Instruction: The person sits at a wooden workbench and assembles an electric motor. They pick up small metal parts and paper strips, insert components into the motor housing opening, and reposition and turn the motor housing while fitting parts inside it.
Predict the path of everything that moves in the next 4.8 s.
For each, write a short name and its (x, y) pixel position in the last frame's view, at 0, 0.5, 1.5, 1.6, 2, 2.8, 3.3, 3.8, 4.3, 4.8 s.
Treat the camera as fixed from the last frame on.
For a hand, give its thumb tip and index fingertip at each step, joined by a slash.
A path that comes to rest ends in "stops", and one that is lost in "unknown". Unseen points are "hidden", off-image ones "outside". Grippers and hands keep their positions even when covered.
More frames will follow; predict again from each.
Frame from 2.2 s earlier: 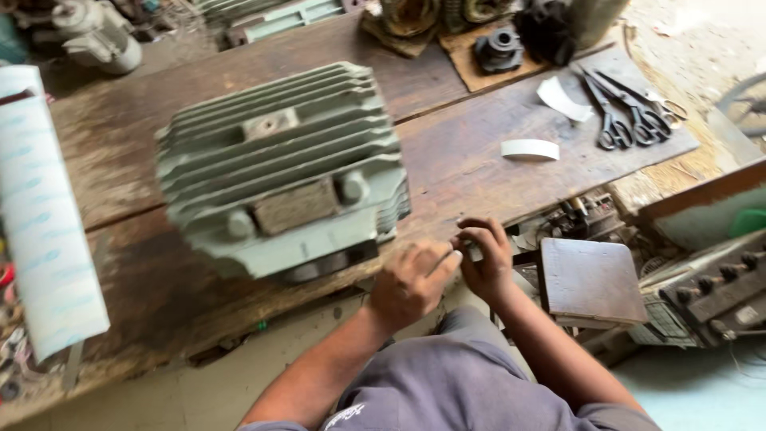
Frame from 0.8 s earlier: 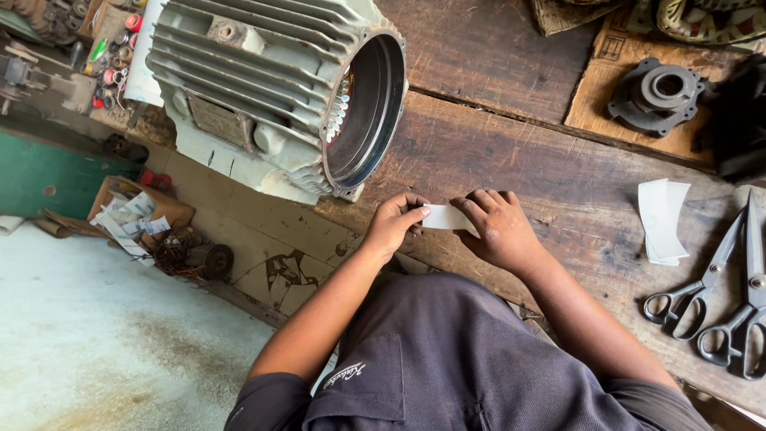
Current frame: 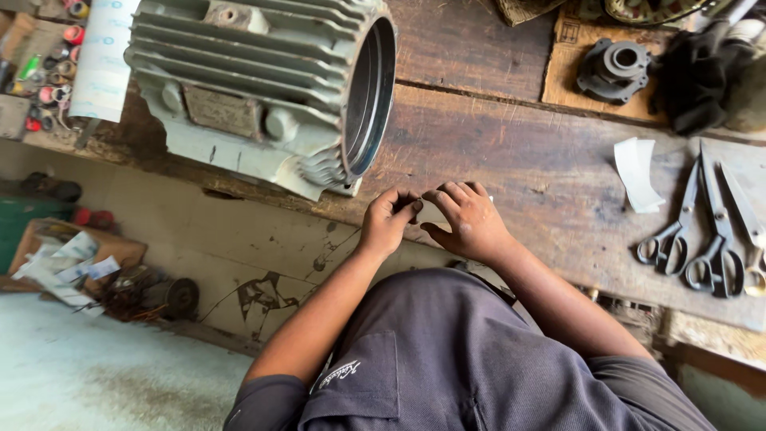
white paper strip: (434, 214) (403, 244) (419, 250) (413, 252) (400, 257) (390, 246) (421, 208) (446, 186) stops
left hand: (418, 204)/(417, 204) (399, 235)/(398, 230) (414, 242)/(414, 238) (411, 239)/(411, 236) (400, 242)/(401, 236) (388, 232)/(385, 228) (411, 201)/(409, 193) (427, 190)/(425, 187) (422, 183)/(422, 178) (423, 181)/(421, 178)
right hand: (428, 227)/(426, 197) (400, 261)/(397, 230) (409, 268)/(412, 234) (405, 268)/(408, 236) (391, 274)/(390, 243) (384, 263)/(382, 233) (418, 223)/(414, 194) (445, 201)/(441, 173) (441, 192)/(439, 162) (437, 197)/(438, 165)

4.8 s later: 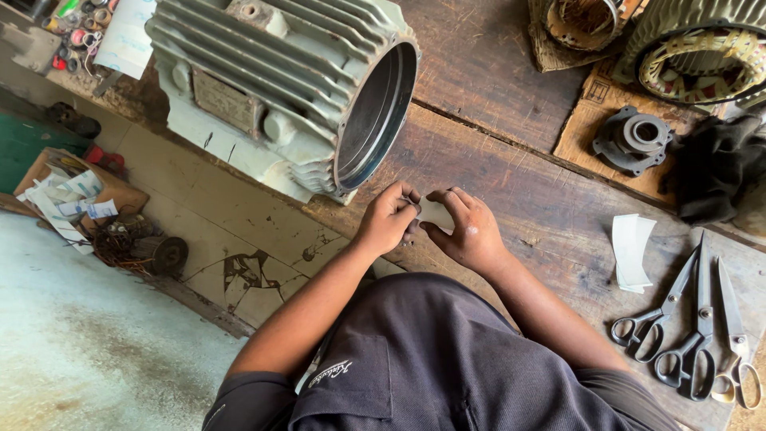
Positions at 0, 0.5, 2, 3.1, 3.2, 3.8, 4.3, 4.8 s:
white paper strip: (437, 214) (434, 230) (341, 292) (360, 251) (371, 245) (448, 218) (435, 217) (417, 212)
left hand: (418, 207)/(417, 203) (415, 218)/(415, 213) (332, 290)/(331, 282) (358, 246)/(357, 240) (369, 238)/(367, 233) (431, 212)/(432, 208) (421, 207)/(421, 202) (401, 211)/(401, 201)
right hand: (426, 227)/(433, 196) (424, 246)/(433, 213) (336, 305)/(337, 291) (349, 277)/(341, 245) (359, 269)/(355, 236) (441, 235)/(442, 200) (427, 230)/(431, 197) (415, 225)/(415, 194)

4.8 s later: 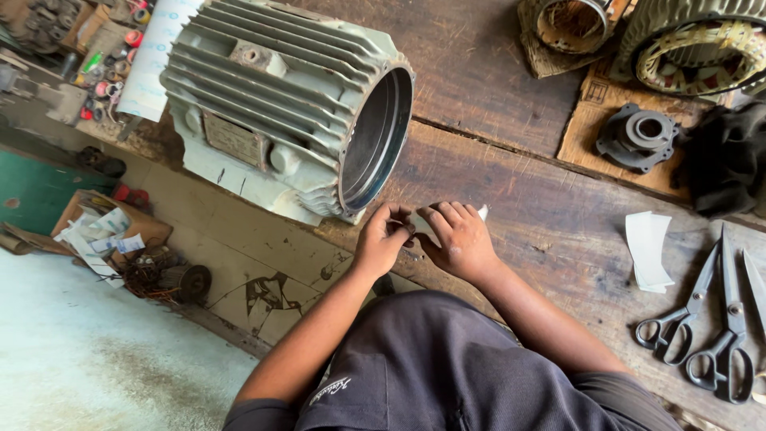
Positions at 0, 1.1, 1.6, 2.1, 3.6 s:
white paper strip: (426, 226) (443, 239) (434, 245) (429, 246) (414, 218)
left hand: (411, 227)/(410, 217) (425, 231)/(425, 227) (420, 232)/(418, 226) (410, 235)/(409, 232) (398, 206)/(397, 201)
right hand: (424, 240)/(421, 210) (434, 253)/(436, 224) (425, 260)/(424, 231) (412, 260)/(420, 230) (406, 226)/(402, 208)

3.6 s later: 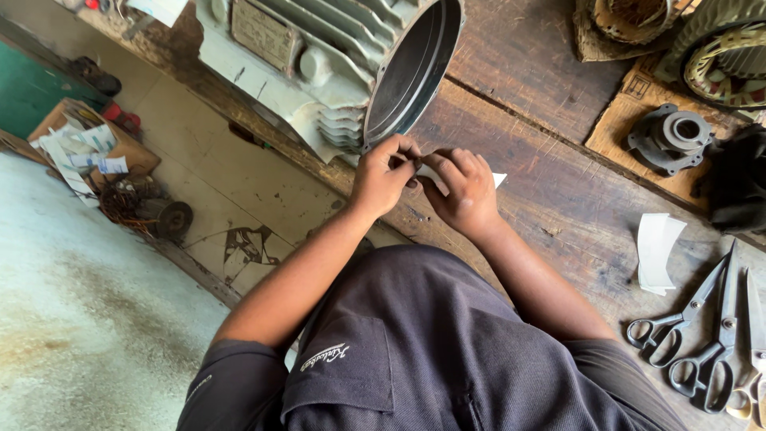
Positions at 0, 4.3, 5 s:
left hand: (417, 162)/(417, 156) (427, 204)/(428, 188) (422, 207)/(424, 192)
right hand: (424, 181)/(426, 158) (437, 69)/(429, 65) (435, 82)/(425, 70)

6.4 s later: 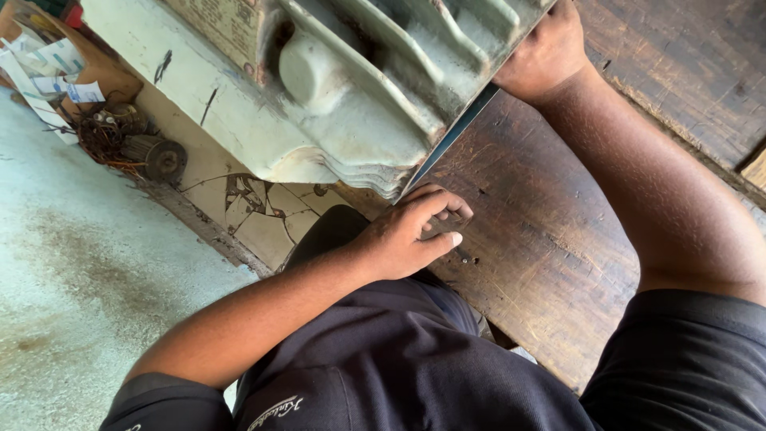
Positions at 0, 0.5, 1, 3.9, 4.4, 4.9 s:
left hand: (456, 240)/(465, 217) (469, 241)/(478, 217) (470, 237)/(477, 213) (468, 232)/(471, 209) (458, 256)/(460, 230) (412, 269)/(416, 248)
right hand: (484, 35)/(463, 13) (494, 34)/(483, 17) (480, 35)/(475, 15) unknown

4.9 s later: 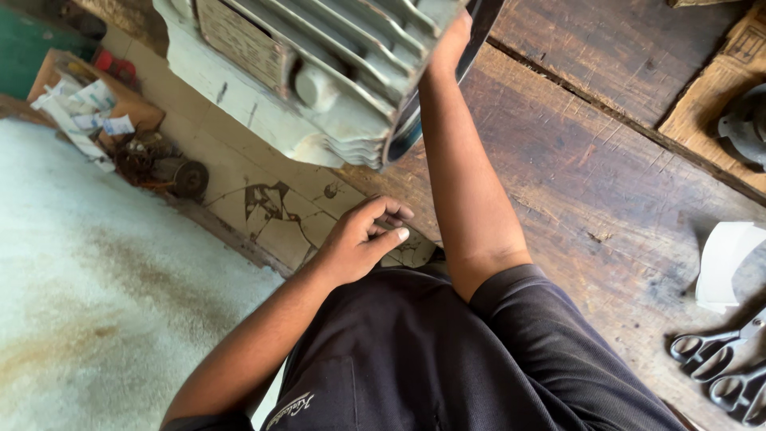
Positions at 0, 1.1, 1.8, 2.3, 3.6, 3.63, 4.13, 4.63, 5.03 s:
green finned motor housing: (317, 69) (317, 69) (317, 69) outside (356, 80) (357, 76) outside outside outside
left hand: (405, 234)/(407, 217) (269, 7)/(276, 2) (364, 20)/(379, 27) (224, 66)/(259, 37) (216, 92)/(256, 81) (219, 89)/(257, 80) outside (363, 64)/outside outside

